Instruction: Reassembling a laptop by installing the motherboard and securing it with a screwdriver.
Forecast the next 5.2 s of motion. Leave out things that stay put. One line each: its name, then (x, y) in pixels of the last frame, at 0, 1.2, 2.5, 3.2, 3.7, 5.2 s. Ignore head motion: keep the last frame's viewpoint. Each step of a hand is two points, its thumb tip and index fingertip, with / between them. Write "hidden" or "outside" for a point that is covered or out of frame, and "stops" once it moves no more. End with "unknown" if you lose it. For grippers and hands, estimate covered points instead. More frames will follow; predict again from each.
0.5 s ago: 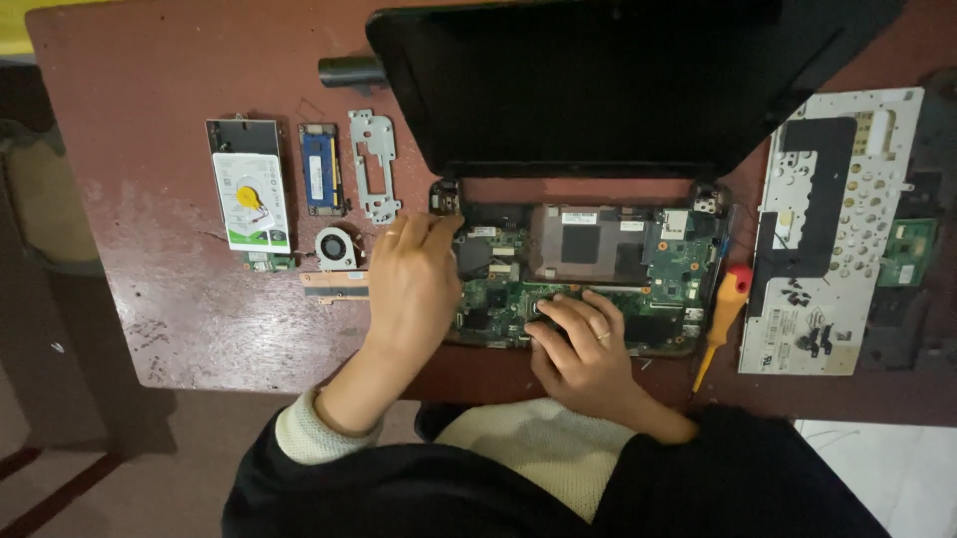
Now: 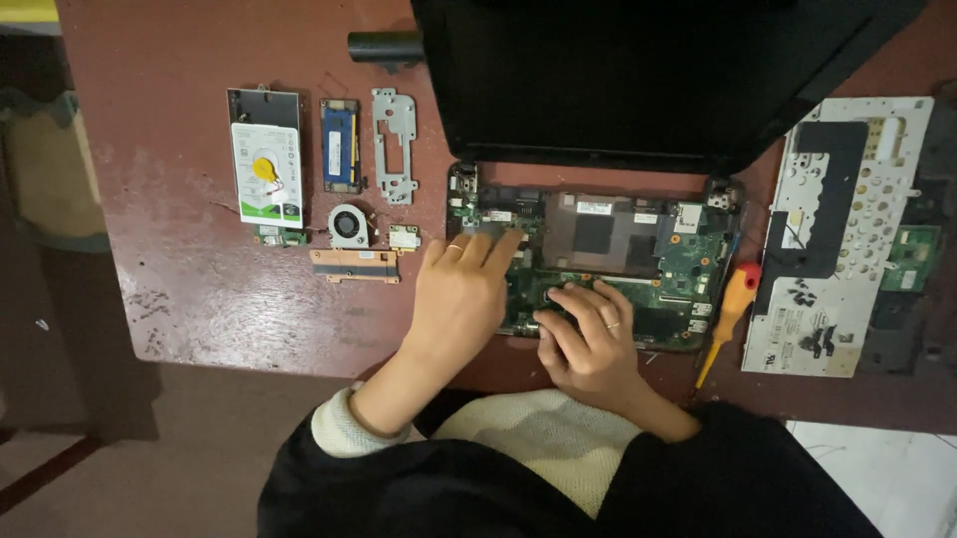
orange screwdriver with red cap: (731, 312) (731, 312) (730, 312) (782, 344) outside outside
left hand: (493, 272)/(514, 236) (491, 344)/(468, 320) (488, 340)/(462, 341) (592, 355)/(574, 325) (801, 331)/(822, 336) (832, 367)/(830, 365)
right hand: (542, 327)/(537, 316) (632, 371)/(632, 360) (704, 377)/(714, 380) (777, 366)/(852, 337) outside outside

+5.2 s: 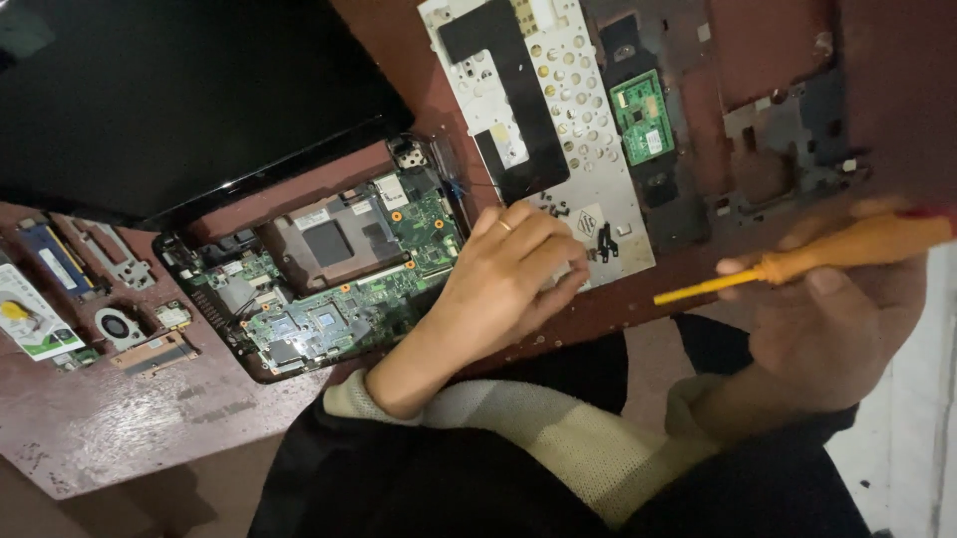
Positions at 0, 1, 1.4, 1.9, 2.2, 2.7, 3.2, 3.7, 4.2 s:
orange screwdriver with red cap: (825, 254) (591, 511) (387, 499) (333, 395) (241, 372) (234, 357) (199, 369) (182, 374) (175, 374)
tiny dark screw: hidden (367, 455) (258, 444) hidden hidden hidden hidden hidden hidden
left hand: (587, 261)/(577, 262) (350, 455)/(364, 441) (248, 451)/(267, 429) (261, 397)/(189, 354) (285, 383)/(234, 347) (295, 375)/(251, 336) (206, 405)/(117, 348) (146, 424)/(93, 361) (123, 425)/(146, 406)
right hand: (812, 271)/(850, 211) (524, 520)/(537, 525) (323, 517)/outside (281, 402)/(236, 429) (194, 387)/(133, 422) (207, 369)/(119, 391) (128, 430)/(145, 388) (124, 451)/(88, 442) (144, 438)/(49, 442)

